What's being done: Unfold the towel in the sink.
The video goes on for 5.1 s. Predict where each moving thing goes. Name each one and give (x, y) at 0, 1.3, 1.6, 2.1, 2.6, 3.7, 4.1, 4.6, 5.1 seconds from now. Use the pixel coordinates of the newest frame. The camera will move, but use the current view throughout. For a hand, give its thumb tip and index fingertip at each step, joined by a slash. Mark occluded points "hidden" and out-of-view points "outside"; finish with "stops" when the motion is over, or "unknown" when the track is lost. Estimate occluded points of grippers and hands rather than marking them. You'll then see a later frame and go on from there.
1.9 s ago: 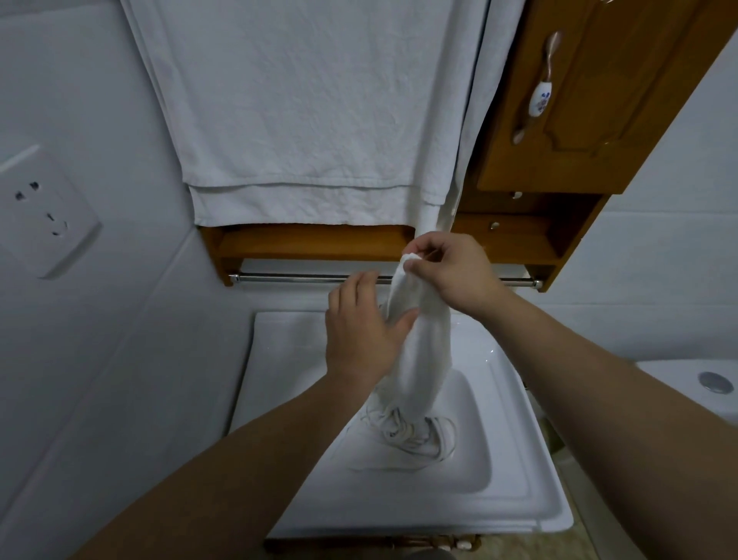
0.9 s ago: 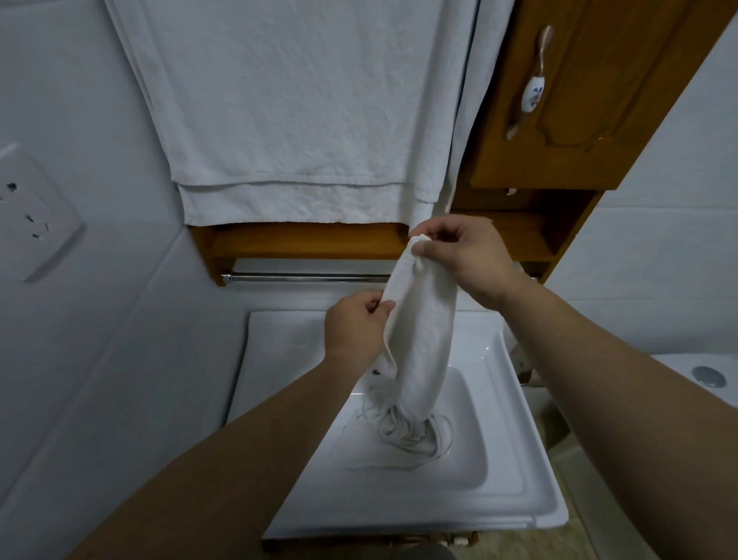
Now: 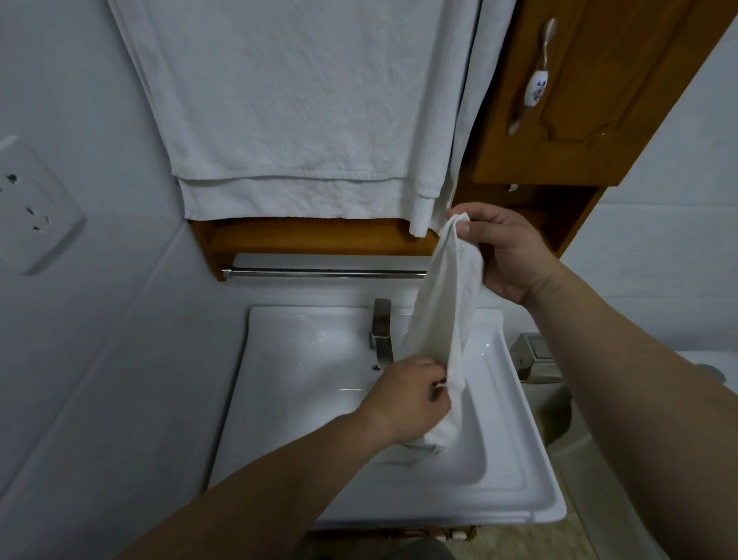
small white towel: (444, 326) (445, 356) (454, 358) (450, 350) (452, 326) (478, 336) (460, 320) (460, 327) (451, 319)
left hand: (446, 388)/(442, 396) (411, 353)/(416, 344) (438, 368)/(444, 348) (407, 336)/(416, 339) (437, 356)/(438, 347) (462, 344)/(441, 310) (418, 335)/(414, 351) (360, 309)/(366, 308) (424, 321)/(411, 343)
right hand: (454, 229)/(447, 220) (461, 263)/(441, 256) (452, 270)/(433, 266) (481, 271)/(462, 264) (457, 264)/(452, 254) (474, 233)/(464, 219) (492, 196)/(485, 182) (495, 190)/(486, 187) (453, 209)/(451, 201)

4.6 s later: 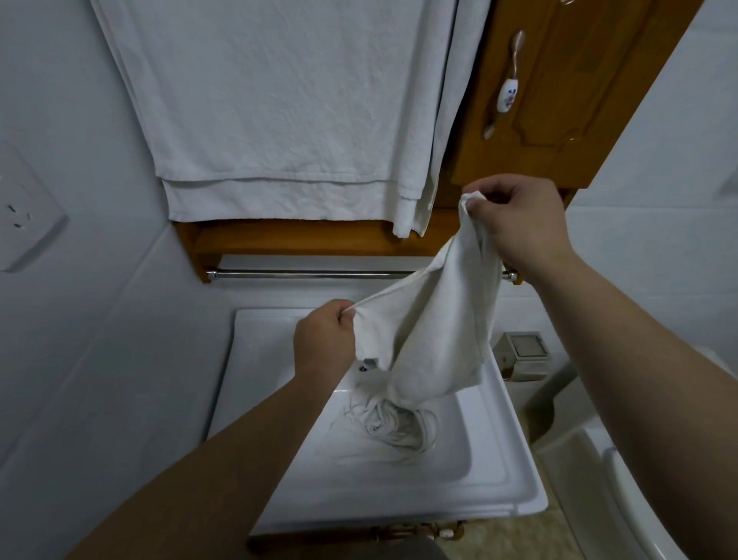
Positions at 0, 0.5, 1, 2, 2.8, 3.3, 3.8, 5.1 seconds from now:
small white towel: (441, 321) (431, 314) (437, 320) (465, 308) (432, 284) (402, 253) (430, 295) (416, 342)
left hand: (345, 306)/(351, 306) (406, 317)/(394, 338) (447, 331)/(413, 332) (424, 349)/(396, 360) (456, 345)/(411, 296) (414, 264)/(393, 281) (402, 308)/(399, 313) (365, 302)/(354, 328)
right hand: (470, 190)/(462, 188) (432, 208)/(430, 201) (439, 209)/(436, 207) (495, 187)/(501, 187) (437, 199)/(437, 192) (423, 184)/(421, 177) (472, 192)/(469, 182) (466, 236)/(453, 233)

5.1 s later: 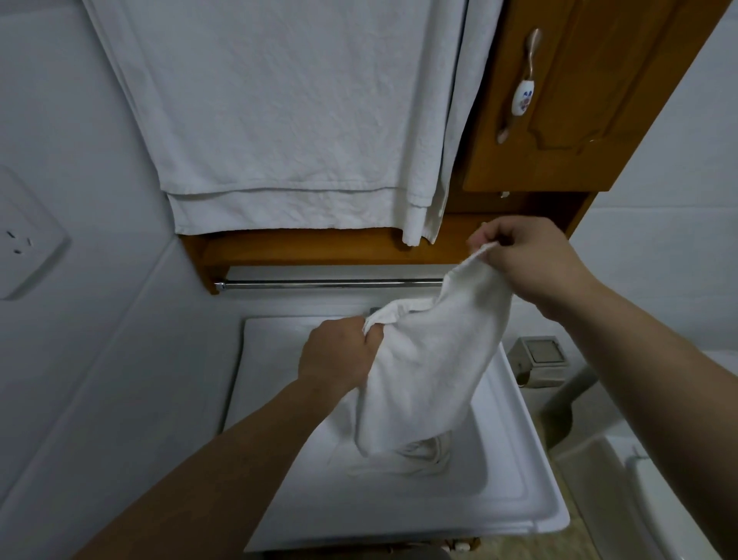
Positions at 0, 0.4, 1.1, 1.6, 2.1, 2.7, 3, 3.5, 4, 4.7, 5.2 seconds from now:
small white towel: (429, 360) (428, 380) (424, 379) (417, 404) (435, 369) (416, 400) (418, 383) (433, 378) (404, 380) (394, 402) (418, 388)
left hand: (375, 317)/(364, 345) (396, 320)/(388, 344) (413, 348)/(386, 336) (398, 336)/(392, 312) (348, 326)/(359, 324) (400, 306)/(395, 341) (410, 335)/(406, 352) (412, 336)/(396, 341) (394, 306)/(406, 327) (387, 310)/(396, 333) (381, 314)/(376, 357)
right hand: (481, 248)/(466, 246) (407, 332)/(410, 316) (438, 311)/(440, 312) (416, 359)/(414, 361) (475, 313)/(473, 320) (402, 326)/(403, 329) (405, 317)/(408, 325) (415, 306)/(425, 317) (416, 332)/(405, 313) (410, 369)/(399, 362) (417, 329)/(423, 337)

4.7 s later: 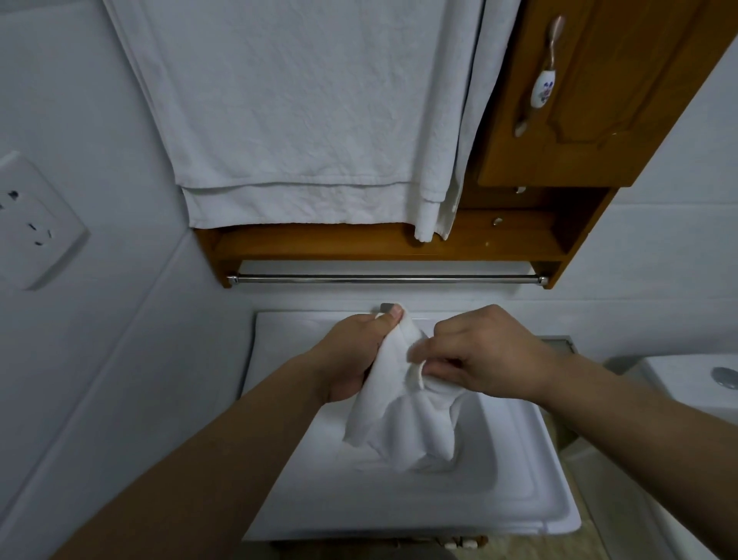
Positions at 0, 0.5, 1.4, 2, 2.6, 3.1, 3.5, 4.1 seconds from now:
small white towel: (404, 398) (428, 385) (426, 385) (422, 387) (426, 391) (415, 363) (418, 354) (373, 352)
left hand: (398, 306)/(407, 329) (392, 310)/(387, 353) (406, 364)/(406, 357) (415, 344)/(409, 362) (417, 332)/(395, 347) (331, 291)/(322, 309) (327, 294)/(321, 312) (302, 260)/(298, 280)
right hand: (421, 366)/(409, 359) (429, 326)/(435, 334) (401, 332)/(407, 313) (406, 333)/(419, 328) (405, 325)/(442, 339) (494, 269)/(489, 287) (498, 277)/(487, 297) (441, 361)/(432, 333)

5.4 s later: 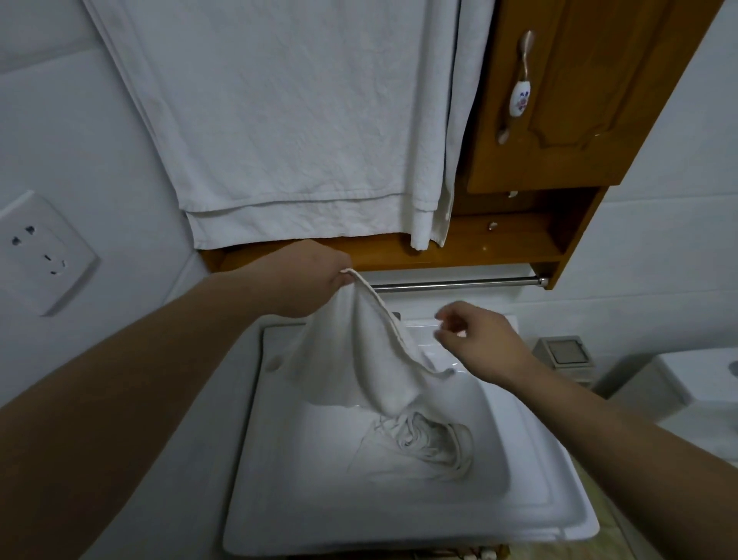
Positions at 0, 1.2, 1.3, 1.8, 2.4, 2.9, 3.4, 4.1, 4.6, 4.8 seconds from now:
small white towel: (360, 352) (372, 360) (380, 365) (361, 318) (363, 299) (387, 279) (377, 305) (396, 320) (405, 326) (406, 325)
left hand: (354, 272)/(336, 288) (340, 264)/(321, 274) (343, 258)/(323, 268) (356, 219)/(330, 227) (367, 187)/(339, 196) (401, 193)/(370, 201) (366, 189)/(336, 197) (339, 203)/(308, 212) (332, 217)/(308, 226) (325, 232)/(302, 241)
right hand: (437, 331)/(437, 319) (423, 360)/(400, 331) (422, 362)/(401, 343) (427, 348)/(406, 334) (395, 343)/(416, 318) (392, 270)/(444, 279) (443, 330)/(437, 312) (482, 344)/(477, 341) (508, 304)/(509, 309) (509, 294)/(514, 290)

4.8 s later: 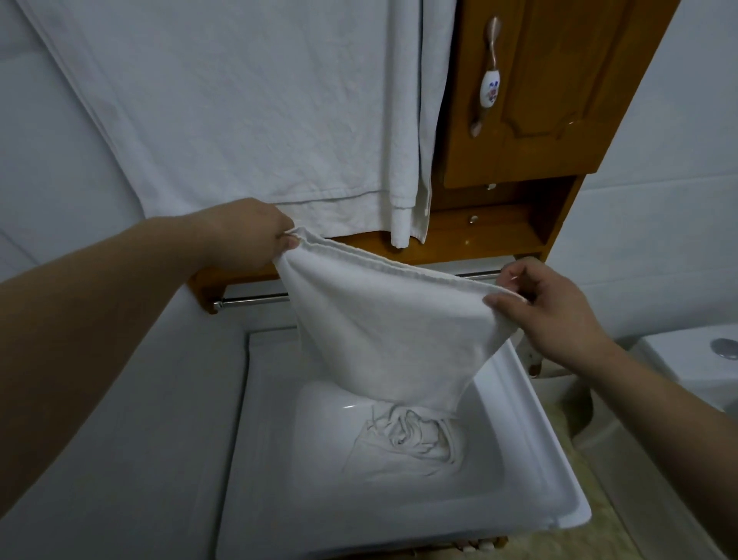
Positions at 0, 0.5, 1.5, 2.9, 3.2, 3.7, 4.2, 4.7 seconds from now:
small white towel: (386, 329) (374, 338) (366, 332) (372, 334) (363, 328) (341, 329) (337, 323) (354, 318)
left hand: (298, 236)/(274, 247) (283, 242)/(259, 255) (278, 242)/(257, 255) (293, 242)/(272, 254) (292, 251)/(271, 264) (300, 218)/(274, 227) (321, 202)/(292, 213) (348, 202)/(318, 210)
right hand: (489, 291)/(494, 287) (471, 305)/(464, 299) (462, 308)/(454, 305) (457, 298)/(461, 308) (473, 308)/(465, 307) (464, 347)/(440, 341) (412, 396)/(399, 385) (420, 395)/(403, 373)

